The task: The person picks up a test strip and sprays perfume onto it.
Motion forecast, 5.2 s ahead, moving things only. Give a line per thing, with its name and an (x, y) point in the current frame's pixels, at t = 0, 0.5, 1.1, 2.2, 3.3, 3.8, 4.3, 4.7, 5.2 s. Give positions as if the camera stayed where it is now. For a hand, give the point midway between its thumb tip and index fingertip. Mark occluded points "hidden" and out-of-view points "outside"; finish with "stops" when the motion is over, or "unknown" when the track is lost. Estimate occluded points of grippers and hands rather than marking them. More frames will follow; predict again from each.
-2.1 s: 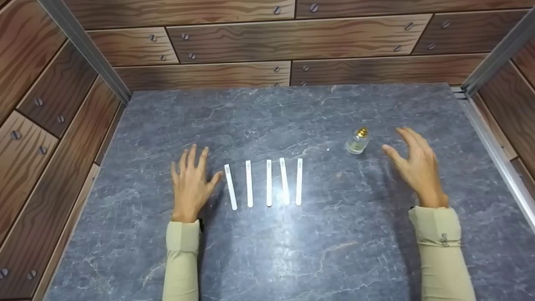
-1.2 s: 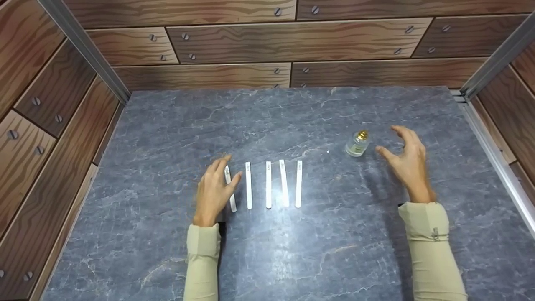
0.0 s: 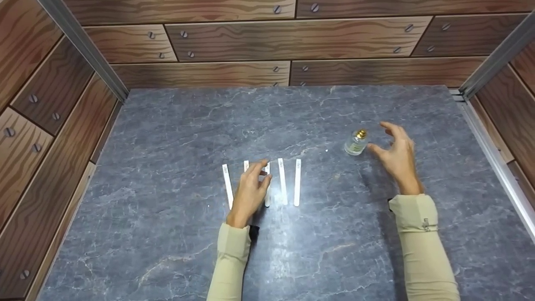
white paper test strip: (298, 182) (298, 182) (298, 182) (298, 182) (310, 182) (314, 185) (319, 189) (324, 188) (304, 172)
left hand: (278, 171) (283, 174) (294, 180) (303, 186) (305, 192) (310, 202) (312, 200) (316, 204) (311, 190)

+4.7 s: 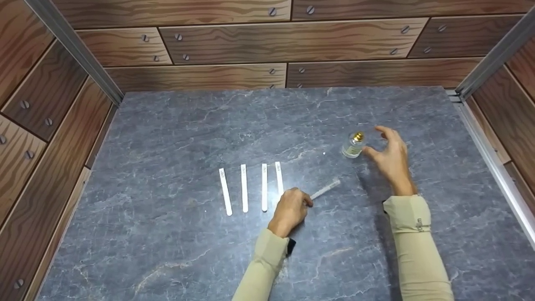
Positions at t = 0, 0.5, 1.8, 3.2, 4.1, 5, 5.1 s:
glass perfume bottle with gold sprayer: (354, 145) (354, 145) (357, 143) (361, 145) (354, 155) (350, 162) (350, 163)
white paper test strip: (322, 191) (301, 176) (299, 173) stops
left hand: (314, 207) (308, 193) (306, 186) stops
right hand: (374, 143) (370, 144) (361, 144) (365, 140) (353, 147) (347, 154) (347, 154)

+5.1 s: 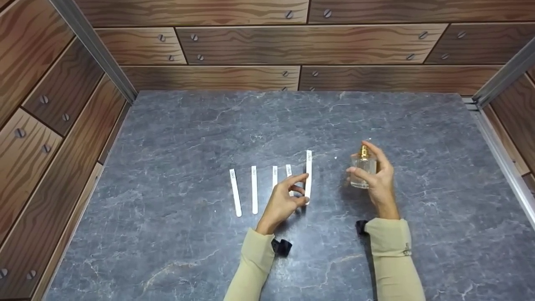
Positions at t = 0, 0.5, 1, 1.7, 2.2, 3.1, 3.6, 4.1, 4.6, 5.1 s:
glass perfume bottle with gold sprayer: (363, 169) (361, 168) (364, 167) (365, 167) (365, 168) (374, 165) stops
white paper test strip: (308, 177) (310, 176) (310, 174) (310, 172) (309, 172) (310, 167) (312, 166) (315, 169) (319, 170) (324, 172)
left hand: (315, 190) (317, 192) (317, 192) (316, 190) (315, 189) (318, 186) (320, 183) (323, 185) (329, 186) (334, 186)
right hand: (360, 159) (355, 161) (359, 161) (360, 162) (361, 162) (372, 161) stops

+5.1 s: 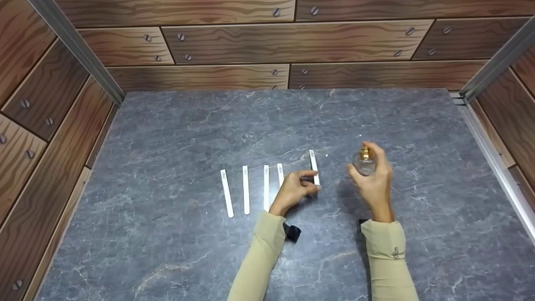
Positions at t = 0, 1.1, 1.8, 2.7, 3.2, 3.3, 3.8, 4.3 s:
white paper test strip: (281, 176) (281, 176) (281, 176) (281, 176) (281, 176) (281, 176) (278, 190) (280, 190)
left hand: (325, 184) (308, 184) (292, 185) (284, 189) (289, 193) stops

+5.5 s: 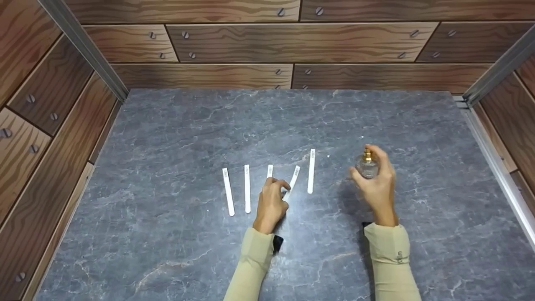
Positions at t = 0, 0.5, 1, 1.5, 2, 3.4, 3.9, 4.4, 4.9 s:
glass perfume bottle with gold sprayer: (368, 165) (370, 165) (367, 163) (362, 162) (355, 161) (357, 158) stops
white paper test strip: (290, 186) (285, 194) (291, 171) (292, 168) (299, 169) stops
left hand: (291, 198) (292, 199) (296, 187) (299, 185) (305, 185) stops
right hand: (363, 161) (365, 161) (363, 159) (357, 159) (351, 158) (354, 153) stops

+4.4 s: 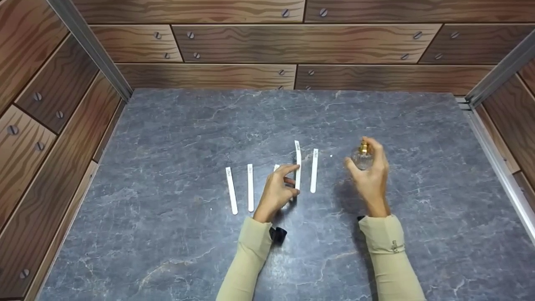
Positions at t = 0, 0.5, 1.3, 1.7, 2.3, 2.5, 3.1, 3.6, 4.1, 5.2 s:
left hand: (305, 182) (307, 181) (310, 180) (306, 177) (299, 175) (297, 175) (298, 175) (293, 173) (286, 175) (275, 188)

